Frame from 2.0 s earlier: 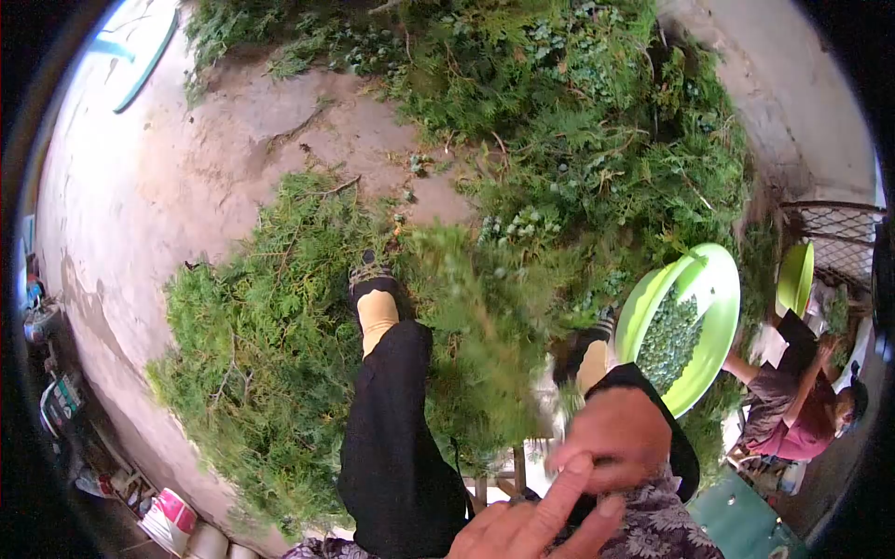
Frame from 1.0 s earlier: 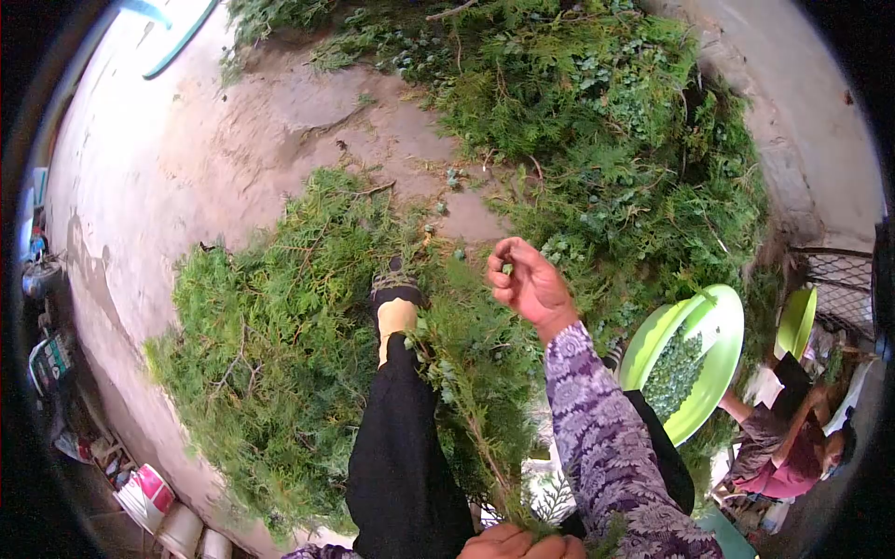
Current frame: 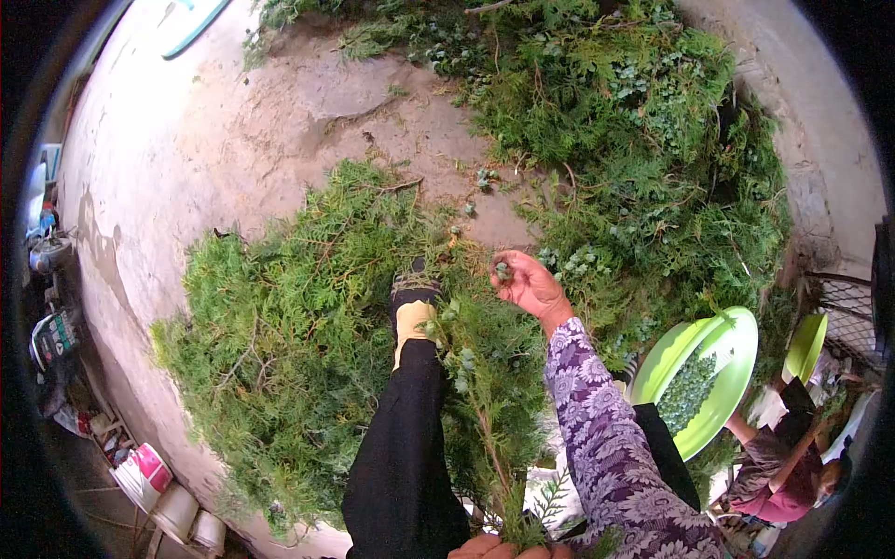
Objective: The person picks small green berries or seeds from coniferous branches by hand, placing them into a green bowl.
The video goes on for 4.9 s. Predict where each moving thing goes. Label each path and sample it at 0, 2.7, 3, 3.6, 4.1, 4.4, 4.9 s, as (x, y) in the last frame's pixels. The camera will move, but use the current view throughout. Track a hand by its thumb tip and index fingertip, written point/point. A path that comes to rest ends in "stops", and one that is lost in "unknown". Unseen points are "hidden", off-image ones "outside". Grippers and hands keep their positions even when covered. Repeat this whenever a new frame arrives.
conifer branch: (488, 426) (468, 406) (499, 430) (570, 481) (635, 537) (696, 515) (705, 488)
left hand: outside/(562, 555) outside/(524, 532) unknown
right hand: (510, 257)/(502, 255) (485, 176)/(494, 174) unknown

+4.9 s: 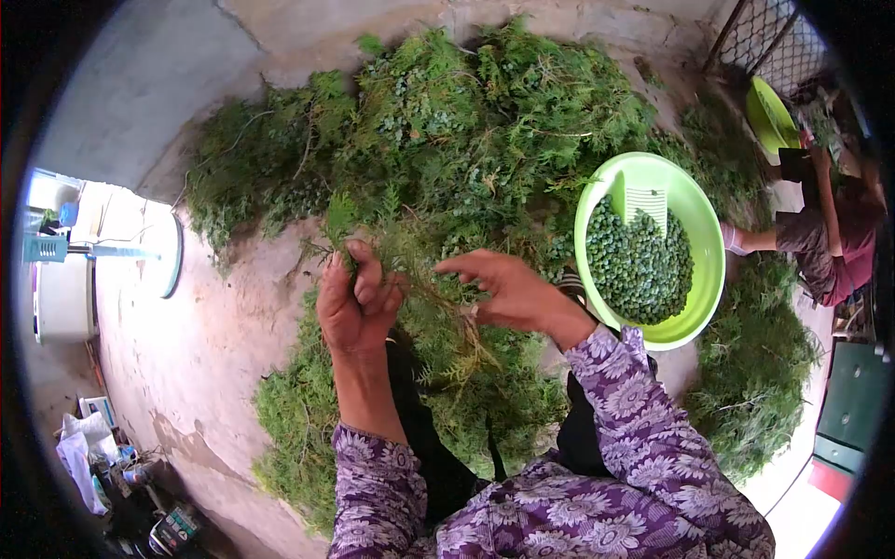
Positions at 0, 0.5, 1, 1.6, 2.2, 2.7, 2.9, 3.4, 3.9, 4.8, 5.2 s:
conifer branch: (427, 293) (434, 275) (511, 254) (462, 243) (446, 222) (443, 216) (440, 219) (442, 235) (369, 245) (391, 239) (397, 232)
left hand: (331, 257)/(355, 249) (341, 246)/(365, 230) (486, 279)/(469, 234) (452, 250)/(441, 254) (420, 240)/(426, 262) (414, 240)/(423, 267) (405, 238)/(416, 266) (408, 247)/(419, 278) (320, 249)/(346, 262) (352, 235)/(378, 261) (367, 233)/(393, 262)
right hand: (468, 311)/(446, 273) (464, 304)/(449, 284) (513, 237)/(497, 225) (552, 179)/(540, 181) (519, 209)/(517, 190) (508, 218)/(503, 198) (514, 216)/(509, 202) (515, 234)/(517, 230) (499, 248)/(491, 244) (457, 291)/(470, 265) (455, 291)/(477, 271)

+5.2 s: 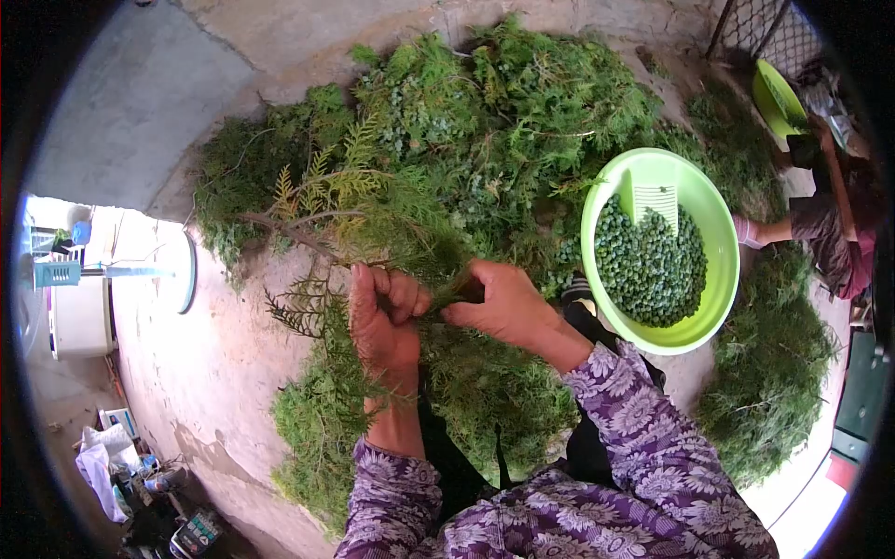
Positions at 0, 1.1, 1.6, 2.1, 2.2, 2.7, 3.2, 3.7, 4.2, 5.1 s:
conifer branch: (385, 259) (369, 268) (413, 266) (457, 270) (463, 269) (433, 262) (420, 259) (419, 269) (438, 276) (454, 275)
left hand: (352, 264)/(380, 291) (309, 272)/(335, 293) (388, 262)/(411, 283) (474, 286)/(464, 269) (476, 287)/(466, 276) (439, 276)/(431, 278) (431, 280)/(424, 284) (427, 279)/(426, 275) (457, 291)/(447, 281) (460, 286)/(456, 287)
right hand: (448, 313)/(472, 291) (489, 302)/(485, 301) (481, 272)/(473, 281) (488, 267)/(473, 269) (488, 275)/(472, 266) (509, 242)/(497, 234) (463, 300)/(455, 276) (468, 273)/(466, 272) (462, 275)/(462, 280) (467, 267)/(467, 273)

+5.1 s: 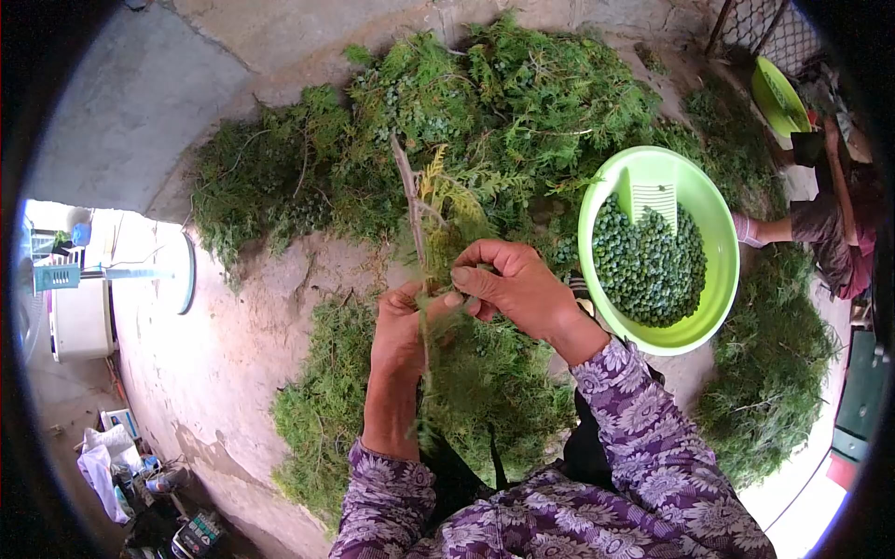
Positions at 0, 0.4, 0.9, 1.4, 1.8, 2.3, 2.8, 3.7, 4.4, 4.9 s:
conifer branch: (445, 279) (402, 276) (376, 285) (372, 285) (368, 285) (352, 287) (365, 279) (385, 273) stops
left hand: (450, 291)/(447, 292) (390, 279)/(393, 303) (339, 275)/(350, 295) (333, 277)/(347, 292) (336, 276)/(350, 292) (317, 277)/(329, 300) (341, 272)/(354, 297) (346, 268)/(364, 291) (351, 274)/(362, 302) (349, 283)/(360, 301)
right hand: (457, 272)/(457, 277) (495, 255)/(491, 266) (450, 333)/(459, 318) (440, 347)/(451, 325) (446, 360)/(452, 346) (453, 322)/(444, 319) (414, 346)/(440, 315) (420, 343)/(431, 315) (429, 337)/(432, 316) (423, 345)/(427, 324)

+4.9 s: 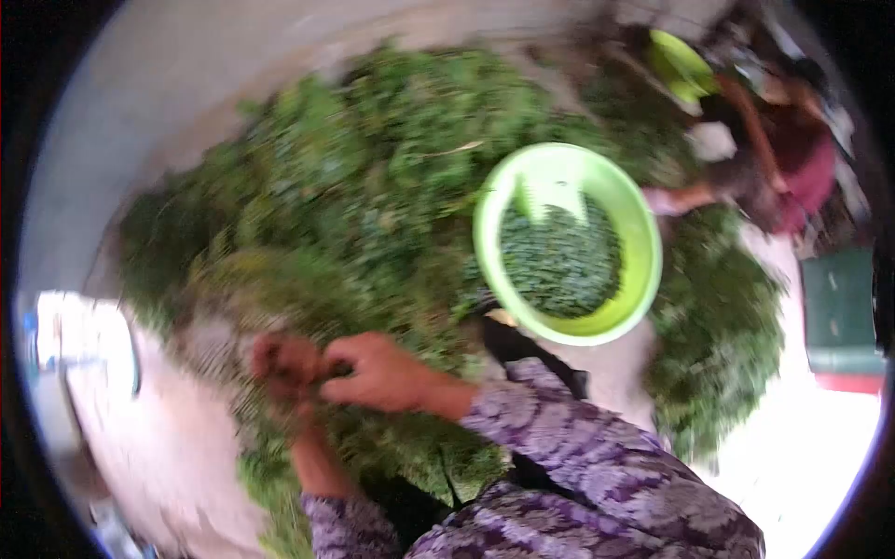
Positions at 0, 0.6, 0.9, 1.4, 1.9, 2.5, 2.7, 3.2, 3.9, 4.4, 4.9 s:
conifer branch: (287, 328) (284, 346) (296, 335) (313, 347) (349, 347) (432, 466) (502, 474) outside outside outside outside
left hand: (258, 343)/(271, 358) (224, 342)/(240, 366) (240, 333)/(254, 355) (258, 340)/(270, 357) (311, 351)/(323, 368) (391, 480)/(399, 478) (479, 494)/(474, 475) outside/(528, 543) outside outside outside
right hand: (331, 390)/(333, 369) (386, 300)/(383, 303) (566, 200)/(562, 195) (588, 259)/(595, 267) (579, 257)/(587, 257) (666, 258)/(666, 264) (677, 347)/(680, 355) outside outside outside outside

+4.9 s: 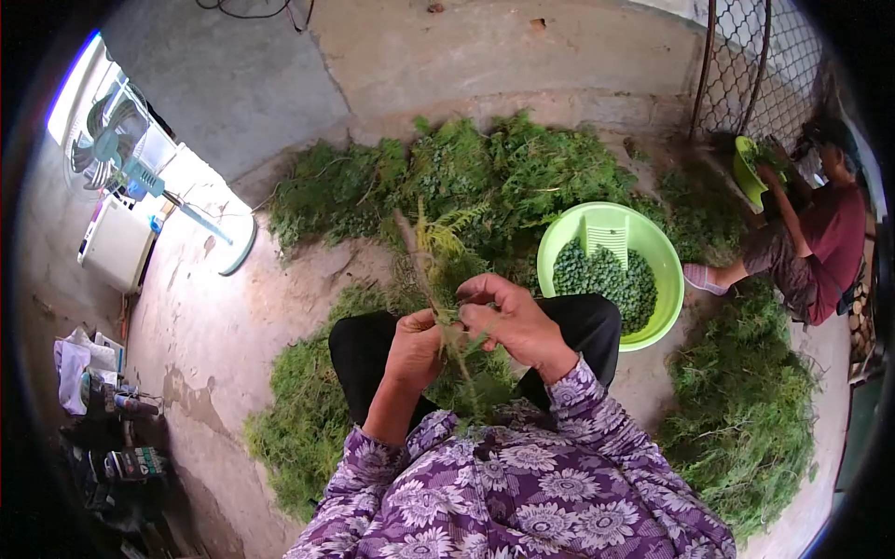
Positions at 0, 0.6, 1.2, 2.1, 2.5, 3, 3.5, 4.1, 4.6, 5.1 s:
conifer branch: (445, 307) (456, 308) (465, 315) (400, 272) (392, 273) (391, 278) (379, 276) (390, 276) (425, 266) (456, 267)
left hand: (454, 323)/(456, 318) (461, 327)/(464, 319) (468, 336)/(462, 335) (362, 257)/(367, 280) (352, 262)/(370, 276) (356, 264)/(376, 281) (328, 261)/(343, 283) (336, 266)/(354, 297) (389, 256)/(393, 283) (433, 253)/(437, 254)
right hand: (470, 309)/(467, 288) (466, 318)/(463, 312) (489, 301)/(482, 300) (543, 287)/(541, 281) (453, 345)/(449, 323) (447, 347)/(452, 330) (484, 339)/(484, 328) (620, 276)/(618, 278) (636, 311)/(633, 314) (579, 278)/(581, 277)

